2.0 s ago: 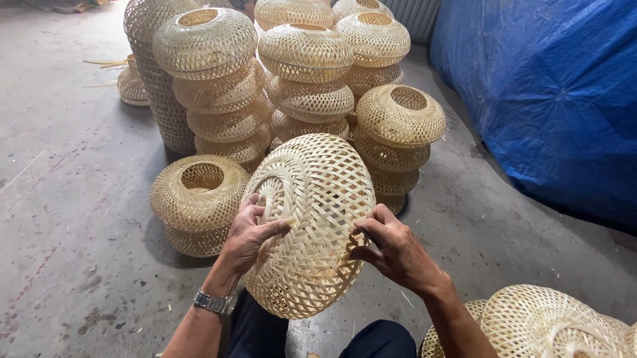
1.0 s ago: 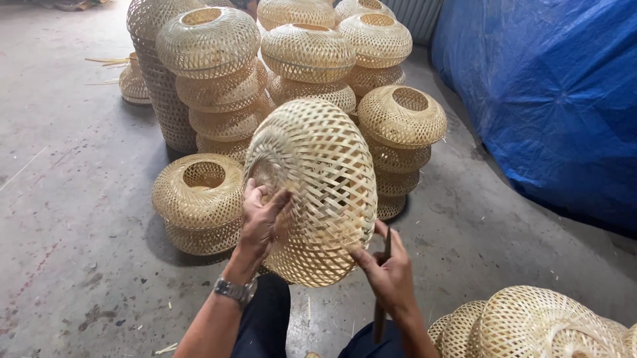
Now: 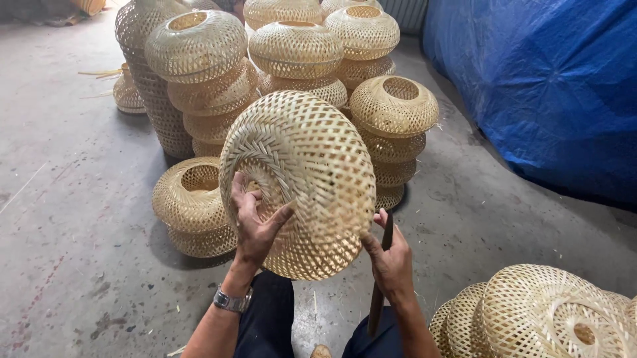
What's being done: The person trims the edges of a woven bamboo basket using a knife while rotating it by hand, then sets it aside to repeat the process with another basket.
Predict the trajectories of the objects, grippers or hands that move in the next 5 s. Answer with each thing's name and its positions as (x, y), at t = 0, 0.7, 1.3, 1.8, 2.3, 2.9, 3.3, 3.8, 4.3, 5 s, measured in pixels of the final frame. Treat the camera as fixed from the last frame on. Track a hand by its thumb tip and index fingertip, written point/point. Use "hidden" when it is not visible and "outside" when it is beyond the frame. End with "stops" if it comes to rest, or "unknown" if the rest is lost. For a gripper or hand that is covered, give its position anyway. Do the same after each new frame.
woven bamboo basket with small centre hole: (298, 185) (305, 182) (295, 193) (293, 191) (287, 207) (256, 190) (245, 186) (243, 186) (259, 204) (248, 196)
dark long-handled knife: (380, 273) (389, 272) (391, 267) (369, 278) (368, 282) (397, 265) (392, 262) (395, 272) (383, 272) (355, 282)
left hand: (292, 208)/(268, 195) (299, 212)/(275, 198) (320, 234)/(288, 208) (314, 230)/(275, 211) (313, 238)/(272, 219) (305, 238)/(259, 220) (304, 240)/(256, 221) (305, 244)/(259, 225) (296, 244)/(250, 227) (299, 247)/(249, 234)
right hand: (365, 236)/(379, 213) (371, 244)/(390, 209) (364, 232)/(390, 205) (341, 244)/(357, 224) (337, 246)/(352, 228) (355, 235)/(363, 202) (345, 231)/(363, 189) (342, 233)/(343, 198) (359, 236)/(356, 210) (339, 232)/(354, 197)

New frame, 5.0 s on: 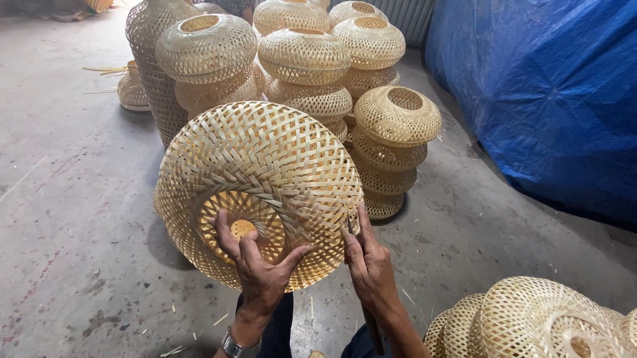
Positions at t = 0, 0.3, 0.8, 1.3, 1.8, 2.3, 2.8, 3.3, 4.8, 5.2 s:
woven bamboo basket with small centre hole: (260, 196) (260, 199) (275, 210) (308, 209) (300, 204) (305, 183) (305, 191) (290, 196) (297, 199) (291, 205)
dark long-handled knife: (362, 286) (362, 283) (400, 286) (380, 301) (393, 280) (385, 277) (380, 282) (365, 309) (370, 301) (385, 296)
left hand: (307, 249)/(259, 233) (312, 252)/(262, 238) (290, 243)/(258, 230) (301, 210)/(281, 210) (303, 208)/(273, 206) (310, 220)/(279, 201) (316, 232)/(279, 203) (296, 220)/(267, 211) (316, 239)/(274, 217) (317, 261)/(278, 233)
right hand: (348, 236)/(364, 201) (346, 232)/(355, 203) (403, 235)/(409, 217) (374, 259)/(363, 248) (369, 239)/(384, 218) (359, 237)/(387, 207) (349, 241)/(368, 225) (347, 261)/(364, 235) (337, 268)/(365, 229) (349, 258)/(389, 216)

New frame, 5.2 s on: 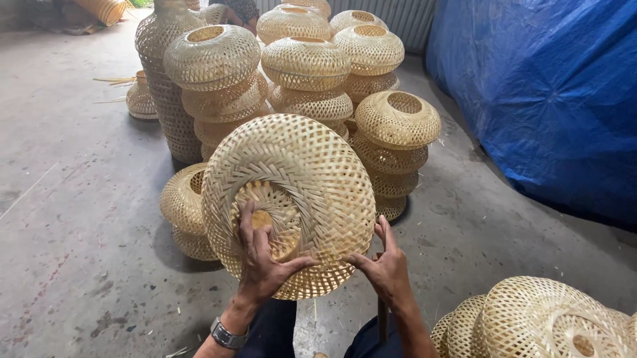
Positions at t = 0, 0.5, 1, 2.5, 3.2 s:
woven bamboo basket with small centre hole: (289, 206) (280, 217) (290, 247) (295, 254) (329, 286)
dark long-handled knife: (382, 295) (361, 300) (396, 285) (389, 315) (426, 337)
left hand: (314, 260)/(275, 234) (312, 279)/(275, 247) (318, 324)/(289, 294) (236, 269)/(198, 230) (269, 269)/(266, 243)
right hand: (345, 258)/(386, 216) (328, 264)/(355, 232) (360, 248)/(388, 206) (357, 273)/(370, 253) (401, 286)/(423, 275)

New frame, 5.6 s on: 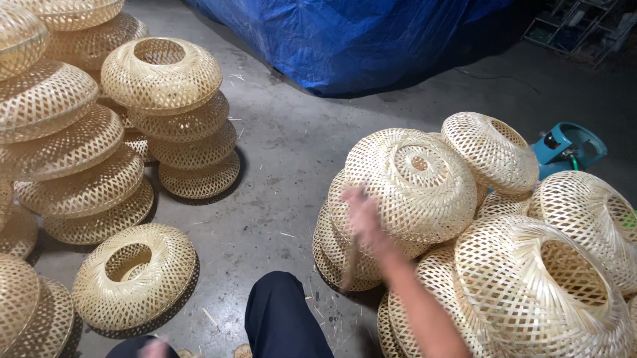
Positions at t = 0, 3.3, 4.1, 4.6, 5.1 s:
dark long-handled knife: (353, 244) hidden hidden (386, 319) (379, 322)
woven bamboo basket with wide opening: (135, 277) (226, 310) (309, 252) (299, 276) (295, 255)
left hand: (210, 347)/(221, 335) (250, 326)/(246, 323) (328, 265)/(313, 264) (329, 305)/(318, 303) (273, 243)/(291, 242)

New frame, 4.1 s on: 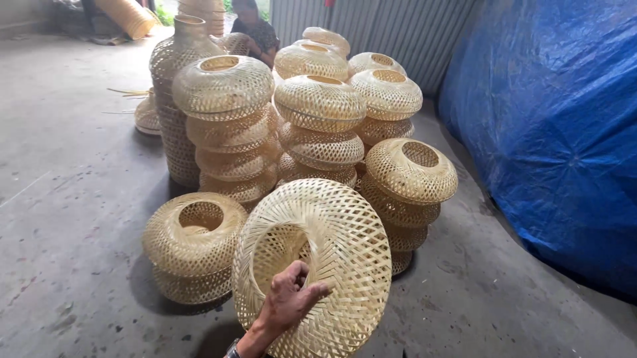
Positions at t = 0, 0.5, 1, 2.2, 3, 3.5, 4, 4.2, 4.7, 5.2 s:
dark long-handled knife: hidden (382, 346) (374, 349) (345, 322) (397, 334) (378, 306) (389, 301) (381, 299) (373, 294) (371, 306)
woven bamboo basket with wide opening: (312, 268) (301, 295) (299, 278) (243, 265) (261, 260) (273, 264) (278, 267) (280, 272) (279, 266) (285, 264)
left hand: (326, 288)/(312, 284) (324, 327)/(315, 323) (274, 261)/(293, 260) (301, 252)/(307, 266) (254, 233)/(261, 236) (262, 240)/(259, 248) (266, 242)/(269, 246) (267, 244)/(270, 249) (272, 245)/(273, 247) (269, 245)/(262, 254)

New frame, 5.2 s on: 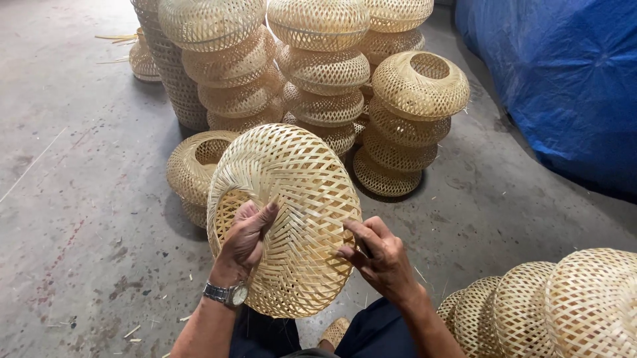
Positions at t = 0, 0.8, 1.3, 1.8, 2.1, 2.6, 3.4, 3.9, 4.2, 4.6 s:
dark long-handled knife: (368, 254) (367, 251) (363, 259) (358, 252) (358, 252) (363, 257) (380, 244) (381, 249) (402, 246) (378, 243)
left hand: (268, 206)/(262, 215) (280, 218)/(284, 226) (283, 226)/(282, 240) (284, 225)/(292, 223) (281, 226)/(291, 228) (286, 224)/(297, 225) (284, 227)/(293, 228) (284, 225)/(291, 227) (273, 224)/(282, 222) (280, 231)/(296, 228)
right hand: (337, 253)/(343, 220) (338, 245)/(349, 226) (333, 252)/(342, 232) (325, 248)/(335, 225) (327, 250)/(332, 227) (336, 252)/(342, 229) (341, 245)/(353, 224) (346, 245)/(358, 224) (366, 239)/(377, 219) (356, 231)/(360, 212)

